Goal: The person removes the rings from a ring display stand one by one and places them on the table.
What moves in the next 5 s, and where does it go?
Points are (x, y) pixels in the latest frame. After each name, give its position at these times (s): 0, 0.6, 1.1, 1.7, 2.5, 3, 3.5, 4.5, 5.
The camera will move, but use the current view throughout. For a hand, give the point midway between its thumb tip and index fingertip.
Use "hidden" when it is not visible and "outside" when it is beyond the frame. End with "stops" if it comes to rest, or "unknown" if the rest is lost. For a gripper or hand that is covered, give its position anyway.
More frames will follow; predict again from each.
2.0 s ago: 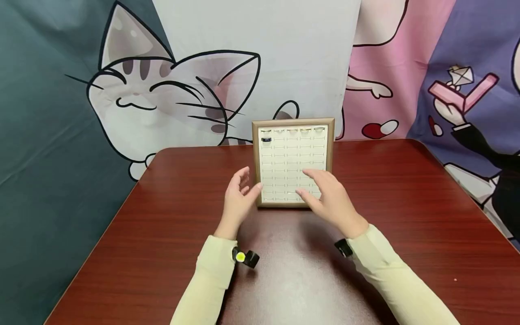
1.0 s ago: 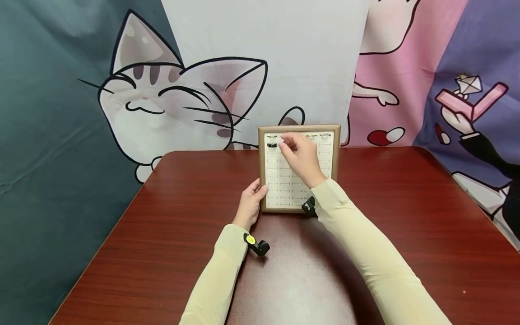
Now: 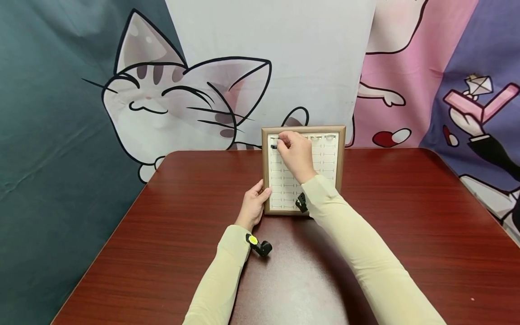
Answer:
thin metal ring: (275, 139) (275, 138) (275, 138) (275, 139) (275, 139) (275, 139) (276, 139) (321, 167) (375, 193)
right hand: (278, 138) (278, 138) (278, 139) (278, 140) (278, 141) (280, 141) (280, 140) (328, 171) (381, 198)

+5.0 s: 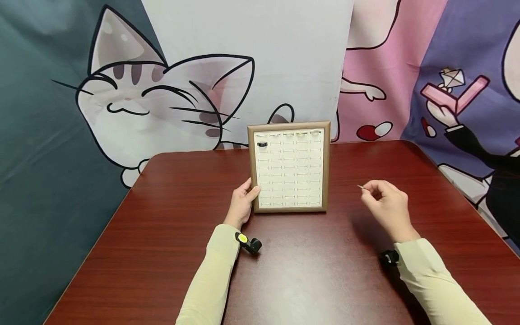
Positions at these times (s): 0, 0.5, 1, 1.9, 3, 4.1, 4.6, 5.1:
thin metal ring: (360, 187) (363, 197) (360, 206) (361, 209) (362, 210) hidden (363, 209) (363, 209)
right hand: (366, 191) (368, 202) (364, 209) (365, 215) (363, 210) (290, 146) (278, 139) (276, 137)

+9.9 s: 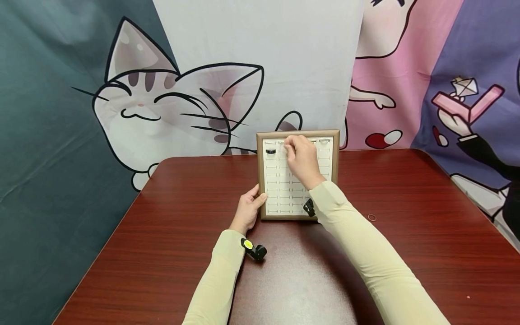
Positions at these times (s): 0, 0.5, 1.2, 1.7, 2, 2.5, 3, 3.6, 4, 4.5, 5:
thin silver ring: (284, 144) (296, 145) (342, 160) (380, 175) (392, 182) (400, 190) (397, 198) (390, 211) (387, 216) (385, 220) (383, 222)
right hand: (285, 145) (299, 148) (348, 161) (386, 177) (399, 184) (406, 192) (403, 201) (395, 214) (392, 220) (390, 224) (388, 225)

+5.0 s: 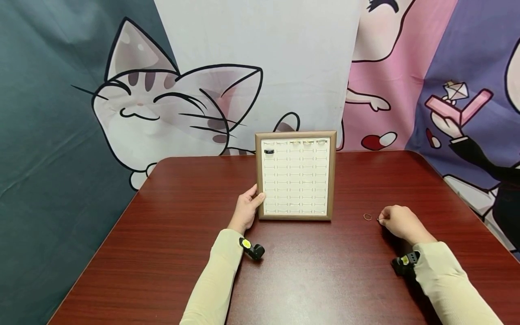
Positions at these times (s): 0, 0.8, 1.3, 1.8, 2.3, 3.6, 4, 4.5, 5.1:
right hand: (383, 224) (382, 224) (369, 200) (326, 162) (301, 144) (297, 142) stops

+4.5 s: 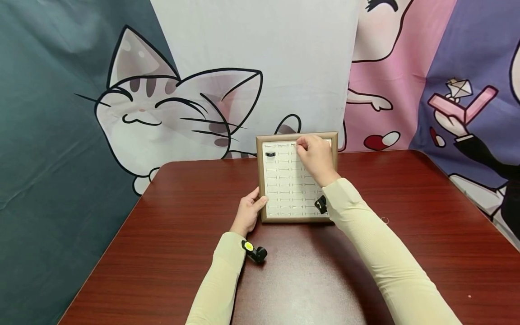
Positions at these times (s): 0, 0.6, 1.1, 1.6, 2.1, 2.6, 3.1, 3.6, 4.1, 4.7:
gold ring: (295, 144) (295, 144) (296, 145) (296, 144) (295, 145) (296, 144) (296, 144) (296, 145) (299, 147) (317, 163)
right hand: (298, 144) (298, 144) (297, 145) (298, 145) (298, 145) (299, 145) (299, 146) (300, 145) (302, 149) (320, 166)

